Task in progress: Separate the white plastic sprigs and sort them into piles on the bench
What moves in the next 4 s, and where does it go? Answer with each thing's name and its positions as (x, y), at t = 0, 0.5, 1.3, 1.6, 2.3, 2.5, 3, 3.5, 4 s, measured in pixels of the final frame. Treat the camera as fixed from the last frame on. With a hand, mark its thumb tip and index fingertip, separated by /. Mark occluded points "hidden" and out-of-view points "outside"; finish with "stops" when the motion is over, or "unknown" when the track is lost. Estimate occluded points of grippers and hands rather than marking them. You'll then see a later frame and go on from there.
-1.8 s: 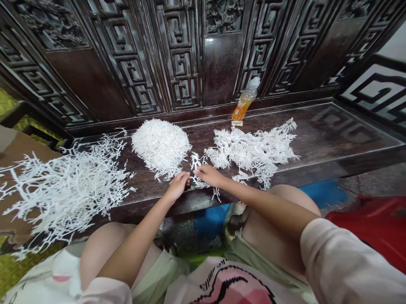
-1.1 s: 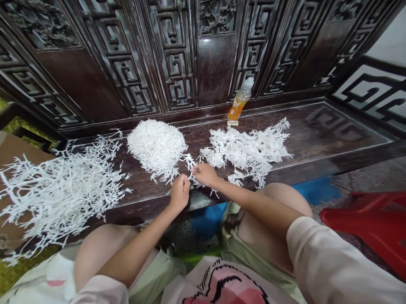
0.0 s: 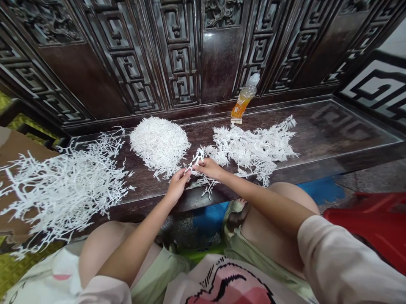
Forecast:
white plastic branched sprig: (200, 169) (203, 169) (211, 168) (205, 169) (205, 170) (215, 167) (204, 169) stops
left hand: (191, 171)/(192, 172) (191, 173)/(193, 178) (182, 179)/(186, 182) (179, 168)/(183, 168) (192, 175)/(192, 183) (191, 181)/(191, 188) (172, 167)/(177, 166) (191, 172)/(192, 175) (189, 176)/(190, 180)
right hand: (192, 167)/(192, 170) (195, 164)/(195, 170) (207, 150)/(207, 157) (196, 162)/(197, 169) (197, 164)/(198, 171) (209, 154)/(208, 160) (193, 167)/(193, 171) (193, 167)/(194, 172) (193, 166)/(195, 174)

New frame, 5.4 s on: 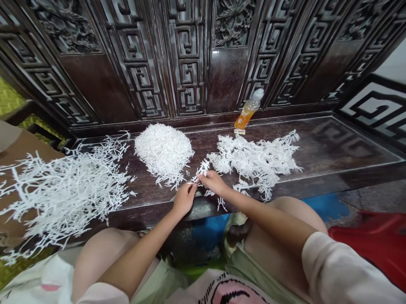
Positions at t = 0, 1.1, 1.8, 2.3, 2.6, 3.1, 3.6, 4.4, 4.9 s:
white plastic branched sprig: (207, 180) (223, 175) (206, 181) (208, 181) (208, 183) (207, 185) (207, 187) (208, 182) (208, 183)
left hand: (196, 184)/(199, 187) (190, 193)/(188, 202) (194, 183)/(195, 181) (194, 184)/(195, 190) (195, 186)/(193, 195) (195, 188)/(194, 196) (196, 190)/(196, 199) (198, 182)/(196, 188) (200, 185)/(200, 187)
right hand: (196, 173)/(200, 183) (218, 157)/(217, 166) (197, 171)/(197, 180) (200, 170)/(204, 179) (201, 174)/(202, 182) (200, 174)/(199, 182) (199, 176)/(198, 183) (202, 169)/(205, 179) (201, 170)/(199, 178)

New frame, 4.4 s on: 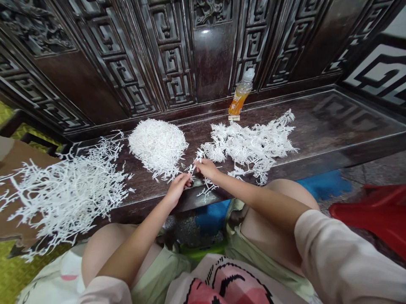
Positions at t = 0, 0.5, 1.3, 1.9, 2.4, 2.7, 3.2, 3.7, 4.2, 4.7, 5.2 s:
white plastic branched sprig: (201, 172) (201, 173) (200, 175) (201, 178) (201, 180) (198, 176) (197, 177) (196, 178) (201, 173) (196, 171) (195, 171)
left hand: (190, 174)/(190, 179) (193, 177)/(194, 179) (186, 176)/(191, 180) (191, 176)/(192, 180) (190, 180)/(188, 184) (189, 178)/(185, 184) (189, 179)/(186, 186) (191, 179)/(186, 187) (174, 172)/(174, 175) (188, 175)/(189, 180) (187, 174)/(188, 173)
right hand: (194, 160)/(198, 170) (193, 162)/(192, 170) (188, 168)/(192, 169) (190, 175)/(190, 176) (189, 178)/(191, 181) (188, 175)/(188, 177) (190, 175)/(190, 176) (192, 177)/(192, 178) (196, 161)/(197, 163) (190, 169)/(191, 171) (189, 173)/(189, 173)

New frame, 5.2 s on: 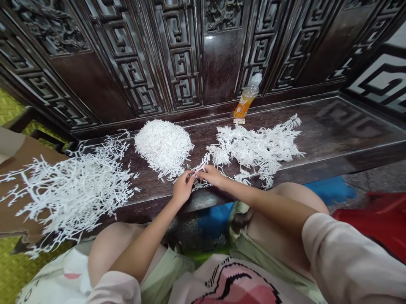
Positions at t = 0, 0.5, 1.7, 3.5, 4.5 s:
white plastic branched sprig: (202, 172) (202, 173) (203, 171) (203, 163) (210, 178)
left hand: (195, 175)/(195, 174) (196, 176)/(197, 181) (194, 178)/(197, 184) (182, 182)/(183, 178) (185, 172)/(187, 168)
right hand: (196, 174)/(196, 174) (196, 172)/(196, 174) (193, 174)/(196, 182) (201, 177)/(199, 178) (197, 164)/(201, 171)

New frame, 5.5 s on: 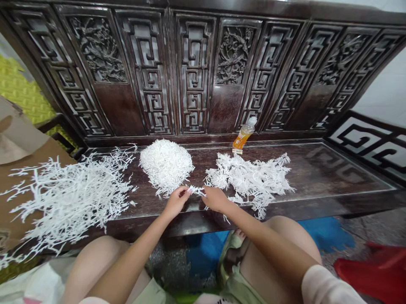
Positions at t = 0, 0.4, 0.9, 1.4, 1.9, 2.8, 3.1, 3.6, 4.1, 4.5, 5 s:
white plastic branched sprig: (203, 193) (213, 190) (214, 186) (192, 199) (194, 208) (181, 195) (181, 196) (185, 192) (188, 197) (183, 204) (182, 203)
left hand: (191, 191)/(191, 194) (176, 182)/(177, 184) (195, 196)/(193, 186) (204, 210)/(199, 202) (201, 199)/(202, 199) (180, 181)/(185, 182) (180, 181)/(185, 181) (179, 182)/(184, 179) (174, 179)/(179, 189) (173, 177)/(169, 195) (176, 179)/(173, 195)
right hand: (204, 195)/(204, 194) (207, 183)/(209, 185) (221, 163)/(209, 171) (203, 184)/(196, 180) (200, 185)/(195, 188) (192, 197)/(191, 193) (191, 197)/(192, 196) (194, 189)/(195, 200) (193, 196)/(203, 204) (189, 203)/(199, 210) (191, 199)/(192, 189)

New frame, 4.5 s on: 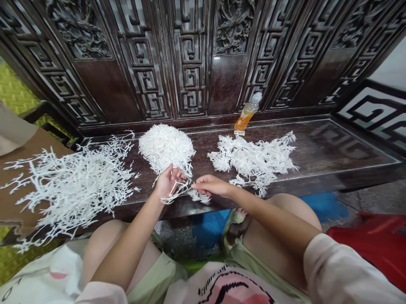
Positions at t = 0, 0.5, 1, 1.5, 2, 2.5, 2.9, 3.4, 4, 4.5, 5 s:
white plastic branched sprig: (186, 187) (185, 186) (191, 185) (198, 183) (195, 176) (196, 172) (196, 176) (200, 173) (205, 170) (207, 173) (220, 163)
left hand: (173, 162)/(171, 179) (177, 163)/(175, 179) (184, 166)/(192, 175) (200, 186)/(202, 183) (194, 177)/(195, 176) (192, 173)/(194, 172) (193, 173)/(196, 171) (193, 173)/(196, 170) (194, 175)/(192, 181) (199, 180)/(194, 188) (194, 182)/(195, 190)
right hand: (192, 186)/(202, 192) (193, 182)/(194, 173) (197, 170)/(195, 177) (230, 150)/(228, 154) (216, 156)/(218, 154) (198, 178)/(199, 176) (195, 182)/(201, 175) (192, 182)/(193, 182) (198, 170)/(203, 172) (211, 158)/(210, 173) (222, 148)/(223, 162)

